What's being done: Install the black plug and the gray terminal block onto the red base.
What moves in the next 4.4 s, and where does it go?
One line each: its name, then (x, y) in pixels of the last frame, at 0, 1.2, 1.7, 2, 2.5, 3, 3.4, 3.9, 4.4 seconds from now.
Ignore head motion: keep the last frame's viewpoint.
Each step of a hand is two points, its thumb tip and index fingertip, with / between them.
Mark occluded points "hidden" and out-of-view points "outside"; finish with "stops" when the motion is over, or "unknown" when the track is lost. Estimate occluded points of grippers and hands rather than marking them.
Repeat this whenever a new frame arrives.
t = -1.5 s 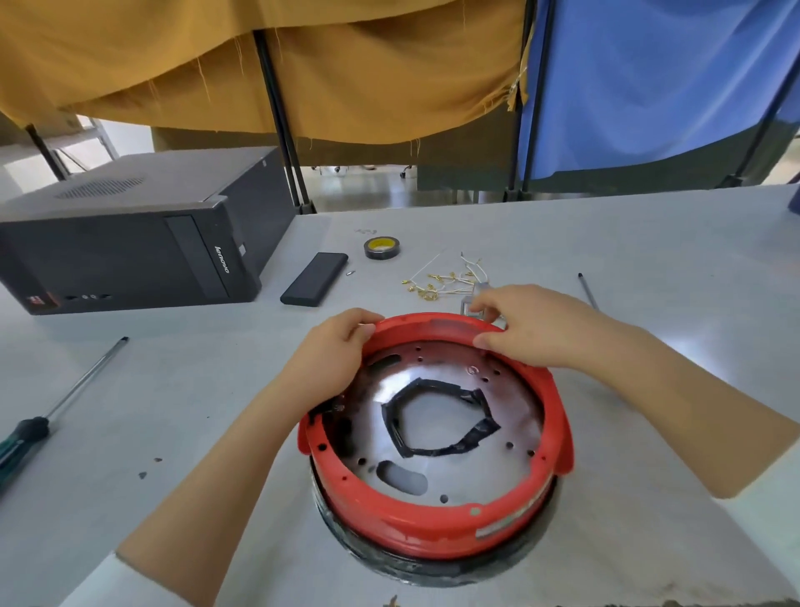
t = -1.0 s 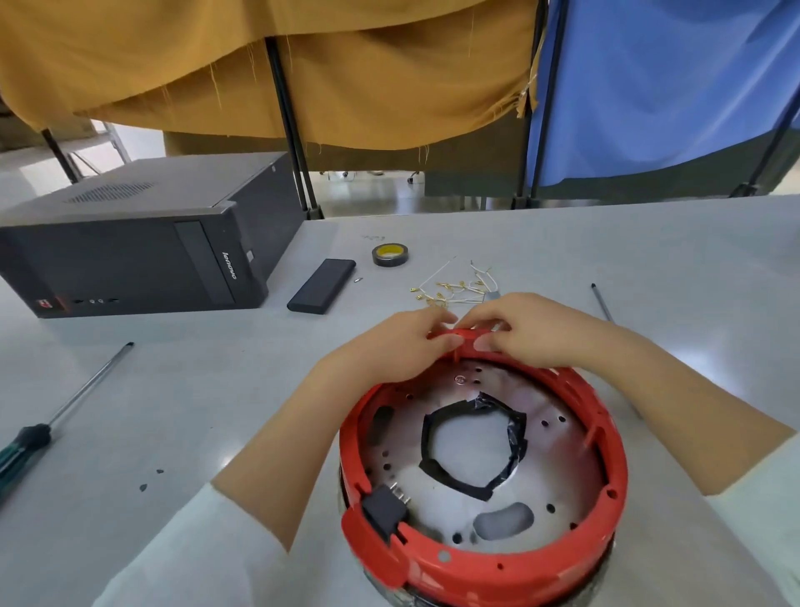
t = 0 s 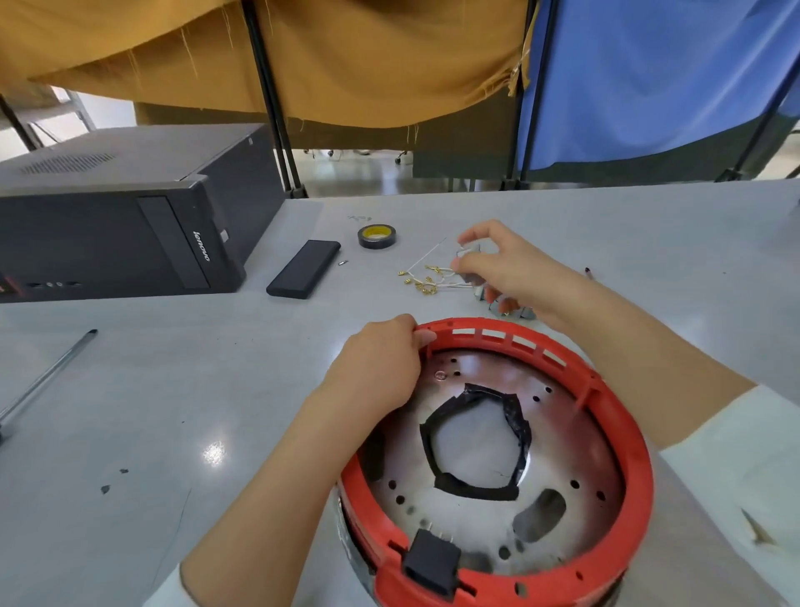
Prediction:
round red base with metal plate: (490, 461) (480, 471) stops
gray terminal block: (470, 267) (434, 329) (441, 334) (440, 335) (440, 330) (439, 333) (440, 338) stops
left hand: (428, 323)/(410, 346) (427, 358)/(442, 295) (426, 360)/(436, 325) (424, 360)/(435, 328) (426, 357)/(437, 325) (426, 358)/(428, 330) (421, 363)/(422, 336) (429, 348)/(443, 323) (464, 353)/(462, 337)
right hand: (451, 262)/(454, 247) (412, 306)/(426, 315) (416, 305)/(435, 317) (419, 306)/(438, 318) (437, 326)/(429, 325) (454, 341)/(435, 323) (458, 338)/(431, 328) (451, 334)/(435, 319) (497, 315)/(491, 297)

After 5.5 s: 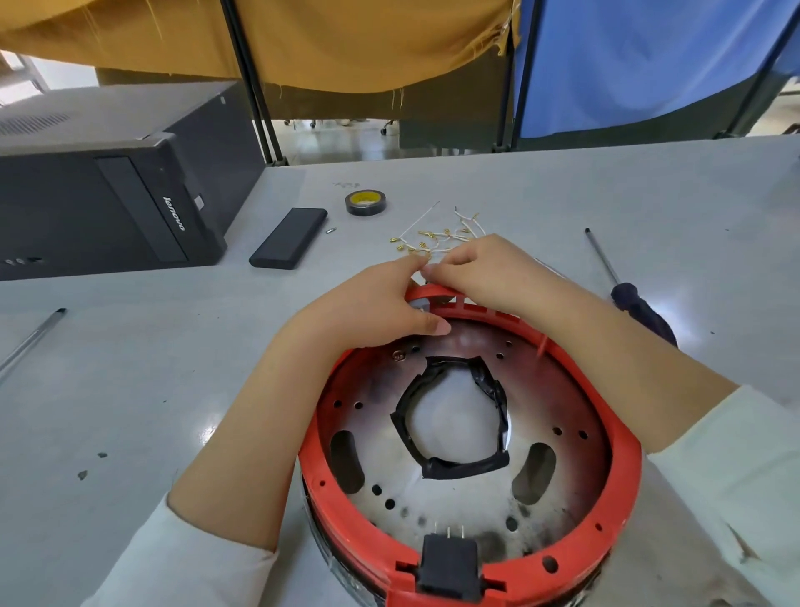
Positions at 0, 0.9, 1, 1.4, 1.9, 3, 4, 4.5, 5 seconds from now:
left hand: (447, 325)/(433, 262) (450, 325)/(430, 319) (450, 326)/(429, 317) (450, 323)/(427, 318) (448, 322)/(437, 307) (448, 324)/(432, 306) (448, 322)/(423, 303) (446, 327)/(437, 283) (450, 350)/(449, 279)
right hand: (418, 266)/(433, 288) (421, 267)/(430, 284) (420, 266)/(429, 286) (424, 268)/(441, 286) (425, 267)/(438, 279) (430, 249)/(446, 284) (421, 253)/(448, 285) (426, 251)/(460, 287) (427, 237)/(448, 276)

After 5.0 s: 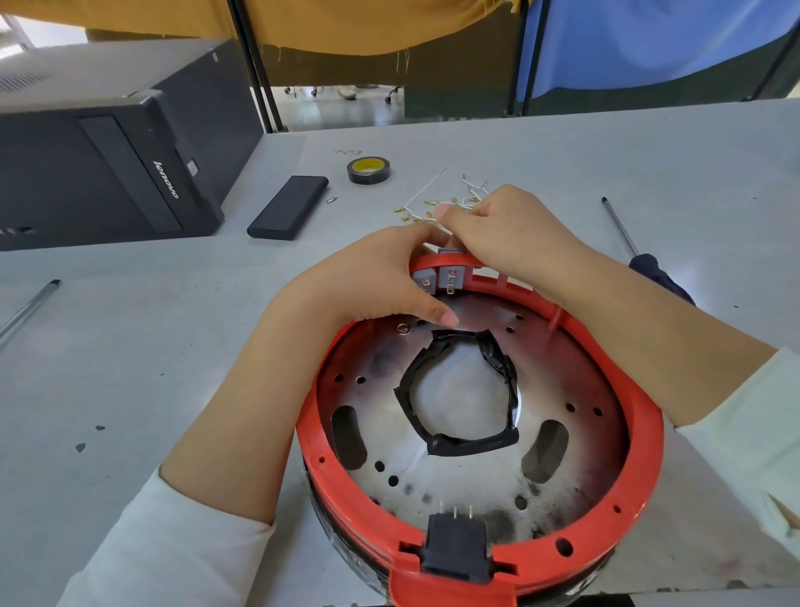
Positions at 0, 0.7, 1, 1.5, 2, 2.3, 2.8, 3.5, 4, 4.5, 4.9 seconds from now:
round red base with metal plate: (475, 415) (471, 415) (468, 414) (468, 414) (494, 415) stops
gray terminal block: (451, 274) (452, 276) (452, 274) (452, 273) (442, 274) (438, 277) stops
gray terminal block: hidden hidden (541, 248) (531, 247) (469, 205) (473, 232) (468, 267) (469, 252) (469, 267) stops
left hand: (457, 323)/(457, 248) (474, 294)/(461, 249) (473, 285)/(464, 265) (473, 283)/(461, 267) (467, 277)/(438, 270) (464, 287)/(412, 272) (479, 315)/(460, 248) (472, 308)/(456, 262) (473, 308)/(458, 267) (467, 303)/(459, 253) (479, 314)/(456, 260)
right hand: (434, 202)/(456, 245) (449, 212)/(450, 245) (518, 178)/(502, 181) (528, 263)/(516, 242) (459, 234)/(449, 222) (452, 224)/(452, 239) (440, 249)/(457, 246) (450, 234)/(468, 249) (447, 238)/(467, 253) (481, 256)/(464, 266) (493, 269)/(454, 250)

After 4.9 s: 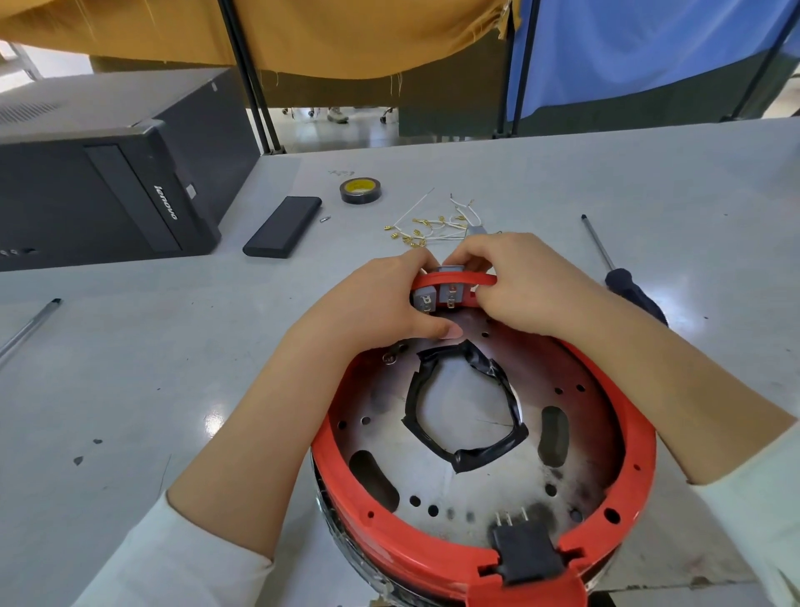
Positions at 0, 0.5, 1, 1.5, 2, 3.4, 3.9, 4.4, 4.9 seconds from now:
round red base with metal plate: (480, 429) (481, 432) (483, 430) (490, 421) (493, 420) (474, 425) stops
gray terminal block: (451, 288) (452, 294) (450, 293) (449, 284) (450, 285) (421, 293) stops
gray terminal block: (475, 232) (475, 232) (475, 232) (475, 235) (486, 253) (443, 285) stops
left hand: (461, 328)/(440, 276) (462, 332)/(439, 284) (470, 312)/(442, 290) (468, 289)/(452, 282) (468, 289)/(454, 280) (455, 316)/(432, 268) (450, 312)/(434, 270) stops
right hand: (474, 285)/(437, 267) (464, 288)/(437, 277) (458, 287)/(435, 281) (491, 238)/(467, 219) (490, 255)/(497, 252) (417, 257)/(429, 264) (413, 254)/(433, 267) (415, 258)/(449, 267) (424, 243)/(450, 275)

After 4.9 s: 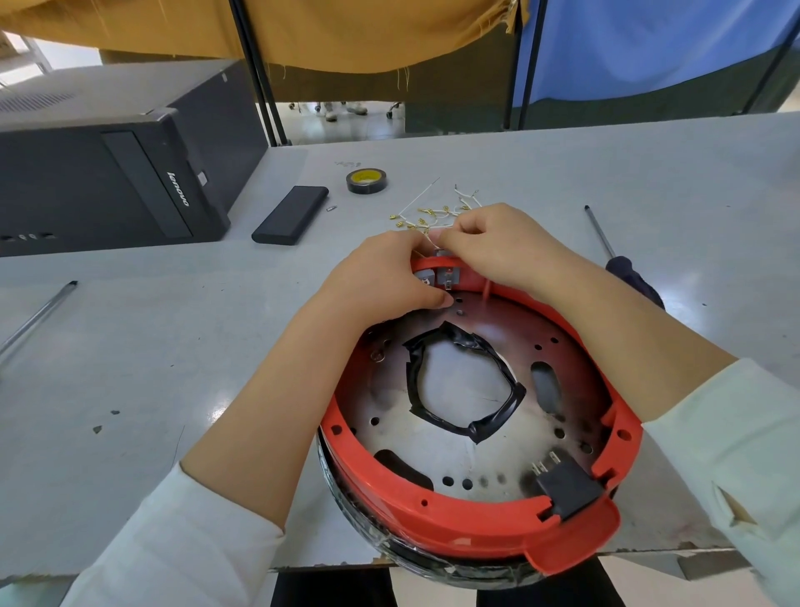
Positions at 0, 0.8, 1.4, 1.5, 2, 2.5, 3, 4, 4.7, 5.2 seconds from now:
round red base with metal plate: (478, 407) (476, 406) (478, 406) (477, 407) (479, 408) (478, 408) (479, 409) (476, 412) (477, 370) (494, 366)
gray terminal block: (425, 277) (426, 274) (426, 277) (425, 276) (427, 277) (427, 276) (427, 279) (426, 282) (441, 256) (441, 260)
gray terminal block: (446, 273) (447, 261) (449, 262) (448, 261) (449, 266) (451, 265) (450, 279) (448, 282) (466, 259) (466, 258)
left hand: (452, 294)/(439, 256) (447, 284)/(434, 261) (450, 294)/(439, 256) (449, 293)/(439, 256) (453, 300)/(434, 261) (459, 303)/(429, 269) (461, 306)/(429, 267) (462, 310)/(439, 270) (442, 260)/(433, 243) (422, 251)/(431, 246)
right hand: (428, 228)/(453, 259) (448, 280)/(438, 254) (442, 277)/(441, 250) (443, 277)/(443, 251) (439, 284)/(442, 254) (435, 281)/(443, 263) (465, 258)/(440, 259) (455, 278)/(445, 275) (476, 253)/(457, 234) (446, 232)/(418, 216)

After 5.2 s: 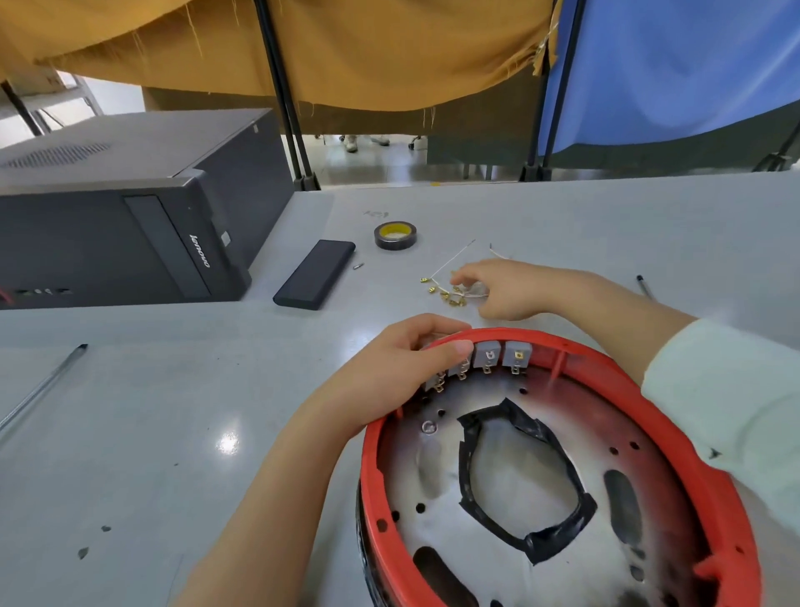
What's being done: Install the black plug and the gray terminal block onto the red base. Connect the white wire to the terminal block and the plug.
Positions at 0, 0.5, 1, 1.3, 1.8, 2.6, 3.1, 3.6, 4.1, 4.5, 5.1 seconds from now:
round red base with metal plate: (550, 491) (550, 494) (524, 496) (523, 486) (523, 486) (523, 486) (523, 486) (523, 486) (520, 490) (527, 506) (534, 509)
gray terminal block: (435, 378) (435, 378) (425, 380) (423, 376) (423, 376) (423, 376) (423, 376) (423, 376) (425, 377) (423, 391) hidden
gray terminal block: (486, 354) (487, 353) (477, 354) (476, 354) (476, 354) (476, 354) (476, 354) (476, 354) (476, 356) (477, 369) (476, 366)
long white wire with brass terminals: (455, 283) (482, 265) (545, 167) (605, 128) (590, 156) (459, 299) stops
short white wire with brass terminals: hidden (524, 311) (524, 311) (524, 311) (524, 311) (524, 311) (502, 311) (541, 230) (593, 245) (542, 391) (528, 378)
left hand: (465, 343)/(474, 334) (465, 343)/(471, 334) (458, 343)/(464, 331) (464, 304)/(425, 251) (417, 286)/(431, 272) (428, 333)/(424, 328) (402, 328)/(416, 303) (440, 282)/(463, 281) (418, 351)/(449, 337) (438, 322)/(459, 370) (456, 376)/(450, 408)
right hand: (485, 304)/(453, 281) (495, 265)/(480, 265) (570, 179)/(548, 187) (629, 163)/(591, 173) (597, 201)/(570, 203) (496, 285)/(499, 267) (493, 327)/(488, 319) (519, 234)/(521, 229) (527, 231)/(522, 223) (481, 363)/(475, 352) (508, 333)/(500, 347)

